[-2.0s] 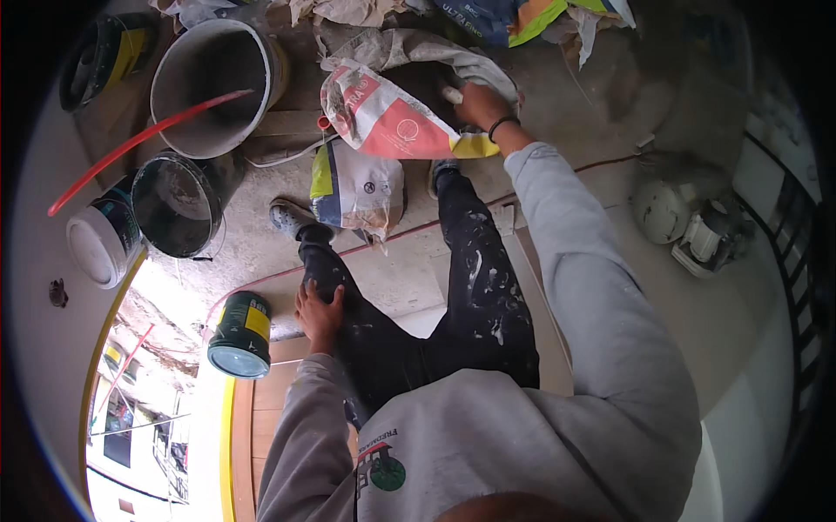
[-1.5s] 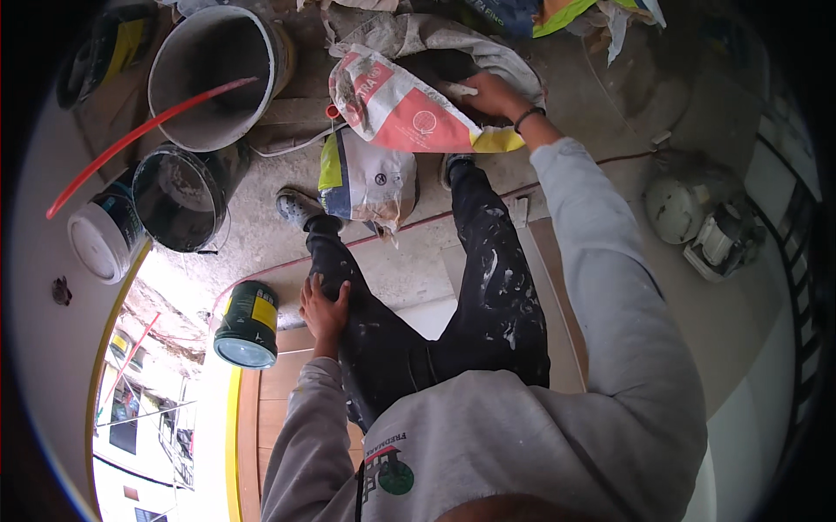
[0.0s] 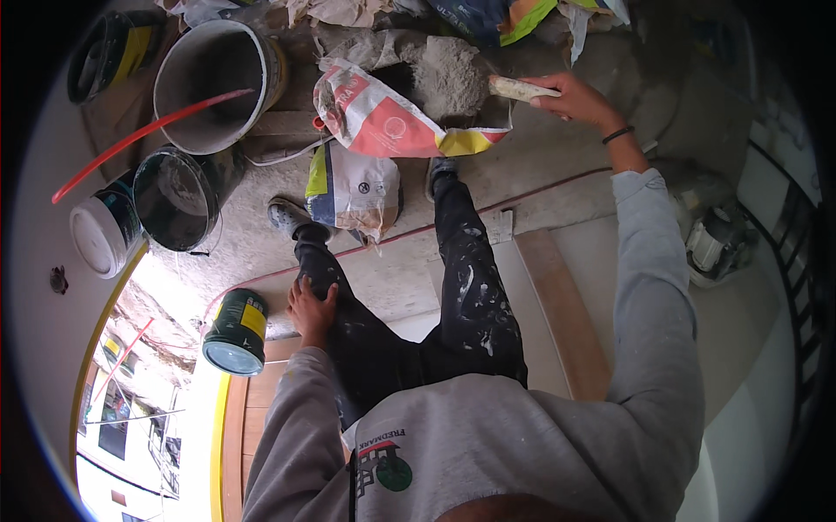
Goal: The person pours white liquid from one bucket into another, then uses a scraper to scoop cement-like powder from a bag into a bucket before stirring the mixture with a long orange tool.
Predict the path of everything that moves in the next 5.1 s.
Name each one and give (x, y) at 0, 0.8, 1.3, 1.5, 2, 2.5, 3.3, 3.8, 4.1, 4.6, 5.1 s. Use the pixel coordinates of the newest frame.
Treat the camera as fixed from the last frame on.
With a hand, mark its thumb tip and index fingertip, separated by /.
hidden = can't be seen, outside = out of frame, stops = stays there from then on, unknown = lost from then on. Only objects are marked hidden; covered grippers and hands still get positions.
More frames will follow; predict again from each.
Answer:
wide metal scraper with wooden handle: (489, 85) (222, 163) (194, 187) (184, 192) (429, 100) (440, 88) (433, 100) (431, 108) (422, 104) (485, 88) (419, 76)
right hand: (533, 103)/(517, 83) (256, 167)/(248, 145) (200, 195)/(210, 184) (193, 199)/(203, 184) (471, 164)/(472, 129) (446, 97)/(448, 100) (424, 108)/(433, 105) (428, 115)/(421, 104) (450, 111)/(441, 101) (529, 101)/(516, 85) (480, 89)/(463, 66)

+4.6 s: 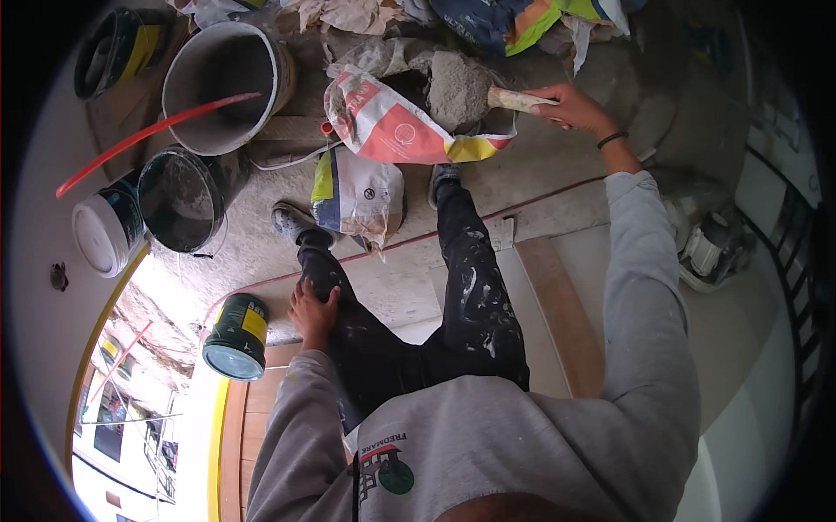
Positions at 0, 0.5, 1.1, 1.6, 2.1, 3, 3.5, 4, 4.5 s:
wide metal scraper with wooden handle: (490, 97) (431, 83) (204, 197) (196, 202) (485, 112) (438, 113) (424, 107) (423, 116) (432, 108)
right hand: (532, 110)/(520, 94) (489, 97)/(472, 75) (219, 203)/(224, 192) (220, 211)/(228, 206) (512, 159)/(517, 143) (431, 120)/(444, 119) (423, 116)/(429, 116) (426, 125)/(427, 120) (465, 118)/(453, 108)

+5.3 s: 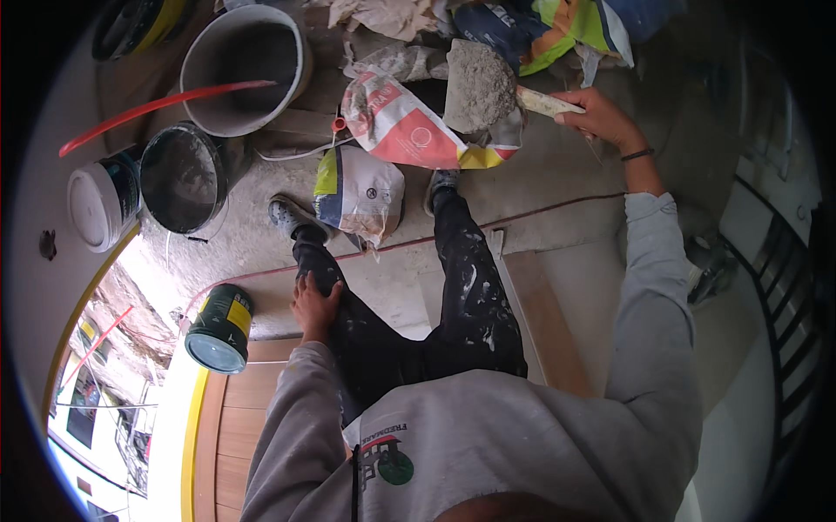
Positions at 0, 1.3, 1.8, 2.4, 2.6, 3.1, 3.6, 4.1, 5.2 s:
wide metal scraper with wooden handle: (515, 95) (202, 176) (470, 122) hidden hidden hidden hidden hidden hidden
long bent orange stirring pipe: (157, 103) (157, 103) (157, 103) (141, 92) (181, 51) (176, 42) (128, 231) (210, 231) (199, 259)
left hand: (339, 286)/(308, 273) (322, 285)/(295, 274) (355, 281)/(326, 272) (291, 293)/(270, 283) (285, 295)/(269, 283) (292, 300)/(277, 286) (282, 296)/(270, 283) (192, 197)/(212, 186) (189, 199)/(192, 200)
right hand: (557, 119)/(544, 100) (235, 192)/(234, 185) (494, 148)/(497, 131) (158, 117)/(158, 108) (191, 82)/(198, 74) (160, 73)/(179, 52) (104, 297)/(108, 247) (188, 258)/(183, 215) (167, 297)/(169, 273)

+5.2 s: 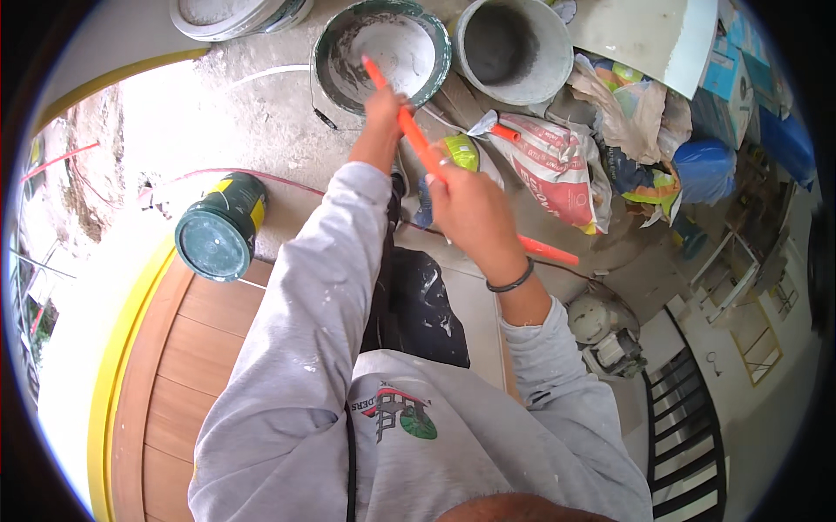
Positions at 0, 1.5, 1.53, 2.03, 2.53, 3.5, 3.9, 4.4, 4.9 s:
long bent orange stirring pipe: (428, 159) (436, 125) (426, 127) (450, 140) (455, 152) (456, 148) (429, 166) (436, 160) (450, 154)
left hand: (398, 86)/(399, 89) (415, 67)/(415, 73) (410, 64)/(410, 70) (432, 82)/(433, 84) (432, 96)/(434, 100) (419, 88)/(422, 92) (404, 106)/(407, 111) (404, 97)/(410, 102) (411, 94)/(416, 97)
right hand: (442, 180)/(444, 158) (432, 141)/(441, 122) (426, 140)/(434, 123) (452, 149)/(462, 132) (459, 167)/(467, 147) (461, 155)/(469, 132) (443, 178)/(450, 156) (448, 167)/(454, 144) (454, 164)/(459, 144)

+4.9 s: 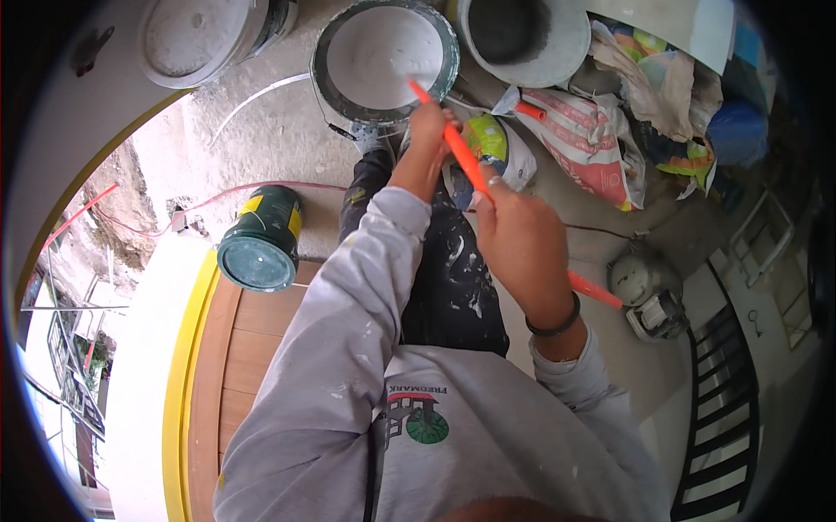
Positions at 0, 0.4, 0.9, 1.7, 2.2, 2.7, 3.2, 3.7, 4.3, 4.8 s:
long bent orange stirring pipe: (473, 172) (470, 178) (475, 163) (474, 168) (467, 155) (465, 154) (461, 156) (520, 212) (458, 174) (469, 148)
left hand: (424, 97)/(429, 100) (422, 95)/(427, 98) (433, 89)/(435, 91) (424, 91)/(432, 93) (426, 95)/(429, 98) (421, 75)/(427, 80) (428, 83)/(431, 85) (467, 130)/(471, 132) (403, 99)/(408, 99) (419, 79)/(426, 81)
right hand: (477, 199)/(480, 172) (478, 199)/(480, 171) (477, 192)/(481, 164) (475, 193)/(478, 165) (471, 192)/(471, 169) (468, 186)/(467, 159) (473, 188)/(474, 161) (568, 292)/(561, 256) (471, 201)/(468, 174) (481, 180)/(478, 154)

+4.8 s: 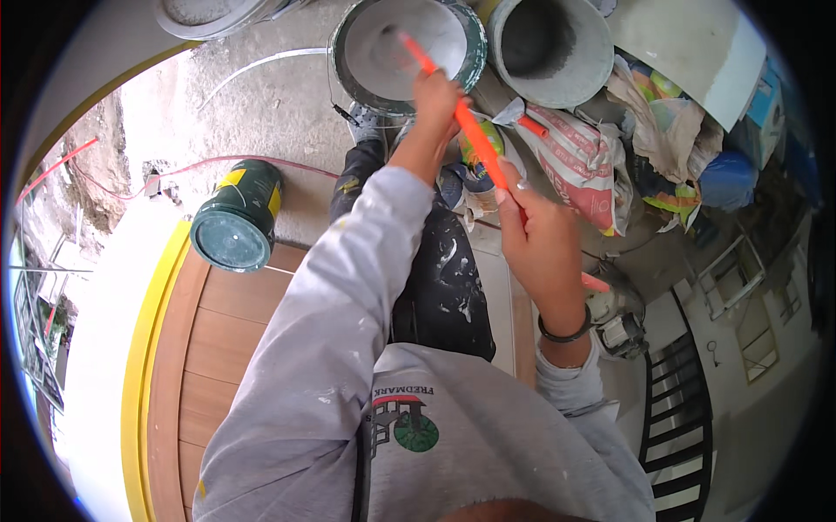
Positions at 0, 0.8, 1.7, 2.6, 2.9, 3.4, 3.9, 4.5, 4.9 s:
long bent orange stirring pipe: (489, 158) (500, 147) (504, 147) (507, 158) (493, 133) (514, 127) (500, 127) (506, 151) (503, 157)
left hand: (444, 77)/(450, 81) (451, 82)/(455, 83) (453, 77)/(460, 82) (461, 77)/(468, 86) (440, 63)/(451, 70) (459, 66)/(462, 66) (454, 63)/(461, 65) (445, 85)/(450, 88) (444, 87)/(449, 92)
right hand: (508, 196)/(506, 168) (530, 186)/(525, 167) (526, 178)/(522, 166) (519, 182)/(518, 163) (515, 169)/(513, 150) (528, 166)/(527, 141) (507, 164)/(510, 145) (521, 173)/(515, 147) (517, 182)/(512, 152)

